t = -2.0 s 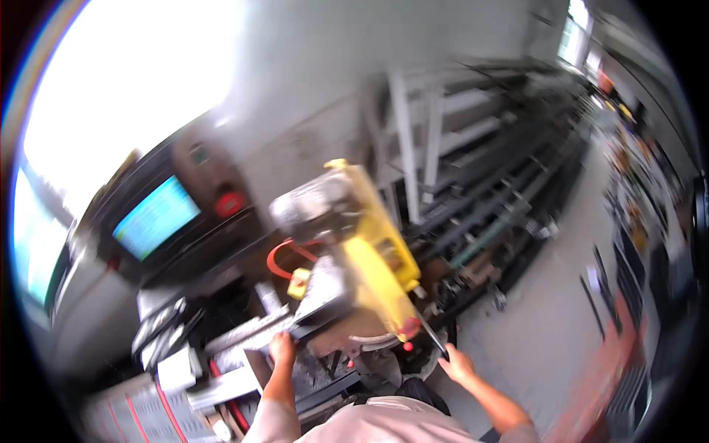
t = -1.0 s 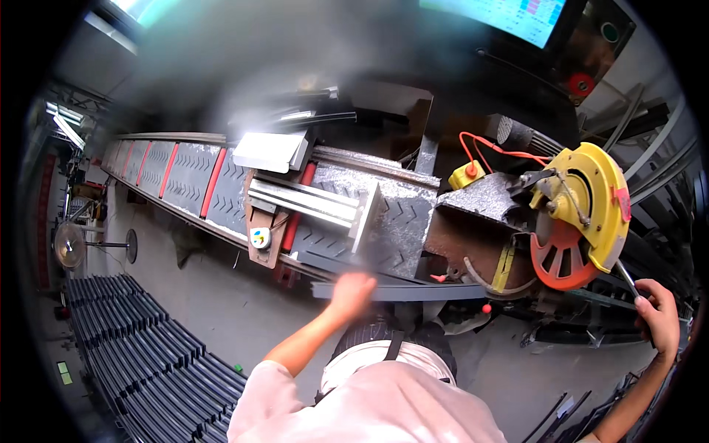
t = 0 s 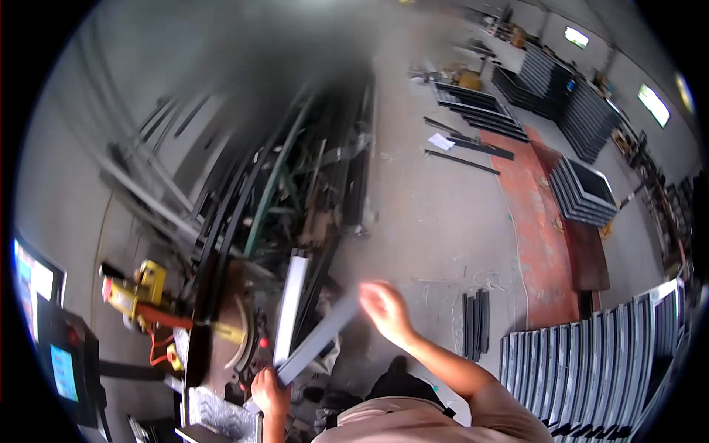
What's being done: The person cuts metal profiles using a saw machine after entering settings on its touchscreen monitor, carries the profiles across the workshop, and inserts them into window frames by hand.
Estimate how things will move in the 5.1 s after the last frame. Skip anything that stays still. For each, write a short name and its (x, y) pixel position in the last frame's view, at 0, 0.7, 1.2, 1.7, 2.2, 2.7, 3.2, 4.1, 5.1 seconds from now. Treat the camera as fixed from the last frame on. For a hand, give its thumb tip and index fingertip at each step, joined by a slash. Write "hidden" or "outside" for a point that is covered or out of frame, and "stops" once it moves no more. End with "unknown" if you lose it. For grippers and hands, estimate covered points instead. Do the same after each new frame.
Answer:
bunch of gray metal profiles: (297, 346) (422, 216) (444, 182) (451, 222) (451, 215) (490, 135) (534, 116) (526, 93) (508, 106)
single gray metal profile: hidden (457, 263) (457, 263) (457, 263) (478, 268) (524, 244) (549, 159) (551, 117) (497, 100)
left hand: (284, 381)/(275, 372) (423, 239)/(416, 239) (449, 183)/(448, 195) (455, 222)/(454, 231) (456, 217)/(456, 224) (493, 137)/(494, 147) (532, 116)/(537, 122) (529, 94)/(529, 96) (510, 104)/(510, 106)
right hand: (363, 298)/(365, 281) (441, 284)/(433, 290) (479, 270)/(476, 272) (445, 264)/(442, 267) (471, 274)/(473, 275) (516, 249)/(517, 255) (549, 161)/(549, 163) (552, 118)/(554, 121) (499, 97)/(496, 97)

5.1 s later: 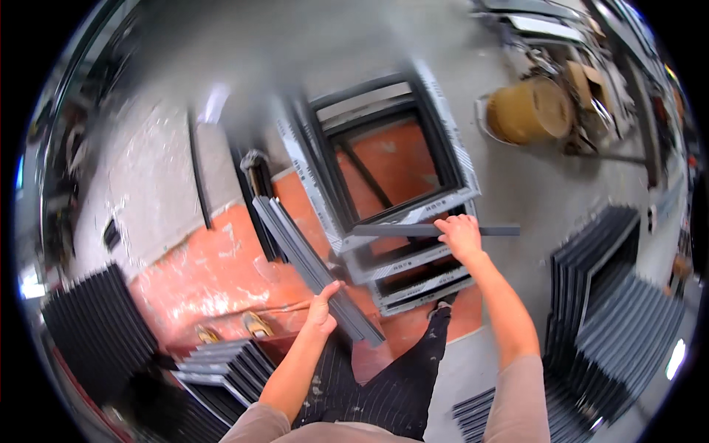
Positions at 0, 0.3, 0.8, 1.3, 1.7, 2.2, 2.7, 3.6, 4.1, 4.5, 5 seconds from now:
bunch of gray metal profiles: (314, 275) (328, 275) (325, 258) (327, 262) (327, 266) (330, 264) (321, 269) (327, 274) stops
single gray metal profile: (436, 230) (412, 203) (408, 206) (400, 200) (406, 211) (405, 211) (425, 239) (419, 252) (421, 249) (422, 247) (432, 244)
left hand: (337, 283)/(340, 283) (366, 283)/(357, 282) (362, 273)/(353, 272) (359, 277)/(349, 274) (360, 278)/(348, 276) (362, 274)/(350, 274) (353, 278)/(343, 279) (353, 282)/(343, 282) (352, 279)/(341, 277) (349, 278)/(339, 277) (343, 273)/(344, 276)
right hand: (441, 238)/(441, 227) (423, 207)/(416, 197) (420, 206)/(412, 197) (409, 198)/(402, 190) (418, 212)/(410, 202) (419, 211)/(410, 201) (443, 238)/(435, 226) (419, 257)/(416, 252) (420, 255)/(416, 252) (418, 253)/(414, 252) (413, 253)/(414, 254)

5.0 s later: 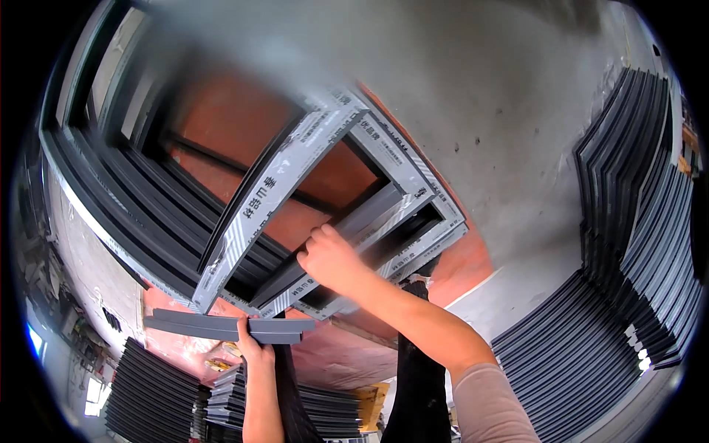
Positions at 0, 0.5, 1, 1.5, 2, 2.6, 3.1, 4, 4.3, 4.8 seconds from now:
bunch of gray metal profiles: (227, 328) (226, 331) (222, 333) (230, 334) (239, 330) (239, 326) (244, 348) (152, 441) (135, 442) (78, 395)
single gray metal profile: (330, 241) (327, 245) (417, 276) (381, 269) (381, 261) (381, 261) (440, 320) (138, 437) hidden hidden
left hand: (242, 316)/(245, 319) (240, 318)/(246, 319) (244, 323)/(244, 324) (249, 326)/(252, 326) (250, 317)/(254, 319) (250, 313)/(255, 314) (265, 349)/(264, 345) outside outside/(138, 441) unknown
right hand: (312, 260)/(315, 259) (309, 263)/(313, 260) (425, 285)/(416, 276) (379, 270)/(375, 270) (369, 271)/(372, 271) (369, 271)/(371, 271) (446, 333)/(445, 314) outside/(145, 439) outside/(128, 438) (80, 404)/(75, 390)

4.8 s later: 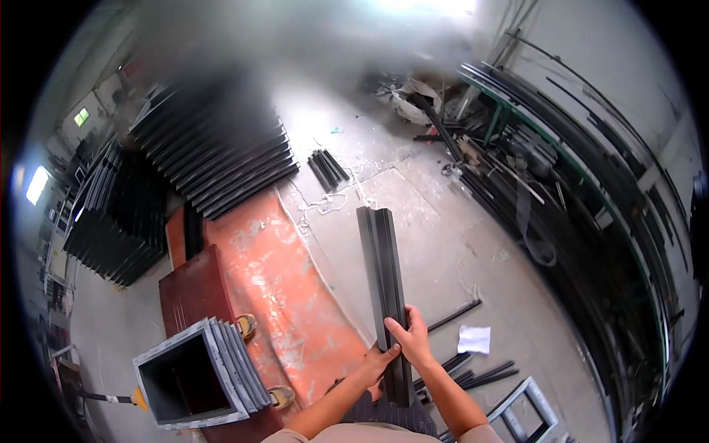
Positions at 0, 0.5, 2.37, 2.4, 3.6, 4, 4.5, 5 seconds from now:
bunch of gray metal profiles: (388, 301) (395, 171) (381, 38) (382, 37) (396, 45) stops
left hand: (398, 344)/(398, 338) (413, 210)/(420, 215) (385, 44)/(385, 48) (388, 44)/(388, 48) (391, 55)/(391, 55) (392, 54)/(391, 54) (404, 37)/(404, 36) (415, 46)/(413, 45)
right hand: (386, 323)/(397, 308) (400, 190)/(405, 179) (394, 53)/(398, 48) (394, 52)/(399, 46) (403, 54)/(409, 52) (439, 70)/(446, 71) (435, 68)/(441, 70) (417, 35)/(418, 35)

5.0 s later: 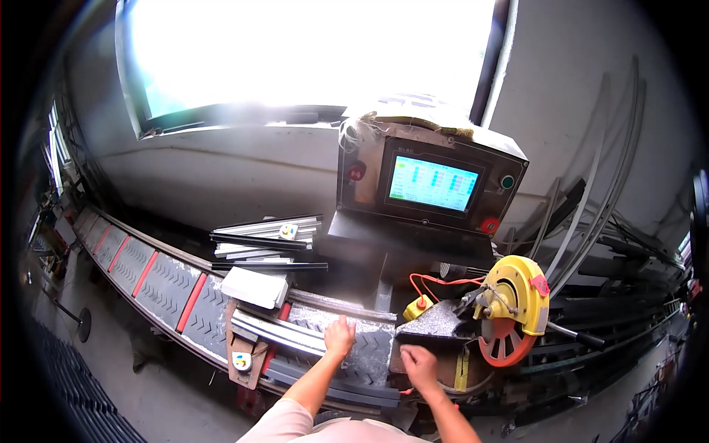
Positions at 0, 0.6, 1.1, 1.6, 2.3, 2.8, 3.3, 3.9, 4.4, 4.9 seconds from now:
right hand: (404, 353)/(404, 349) (419, 201)/(422, 202) (430, 201)/(432, 199) (425, 204)/(427, 198) (427, 200)/(427, 191) (418, 201)/(422, 197) (422, 202)/(423, 195) (423, 200)/(424, 194) (421, 204)/(421, 199) (429, 200)/(427, 187)

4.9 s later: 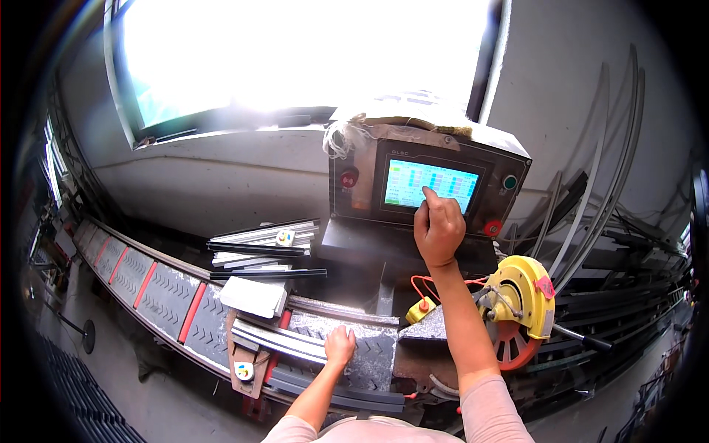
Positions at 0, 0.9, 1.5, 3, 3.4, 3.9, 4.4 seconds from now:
right hand: (428, 203)/(425, 190) (422, 210)/(416, 196) (428, 207)/(425, 187) (419, 212)/(413, 196) (422, 213)/(418, 200) (430, 208)/(427, 196) (427, 225)/(425, 213)

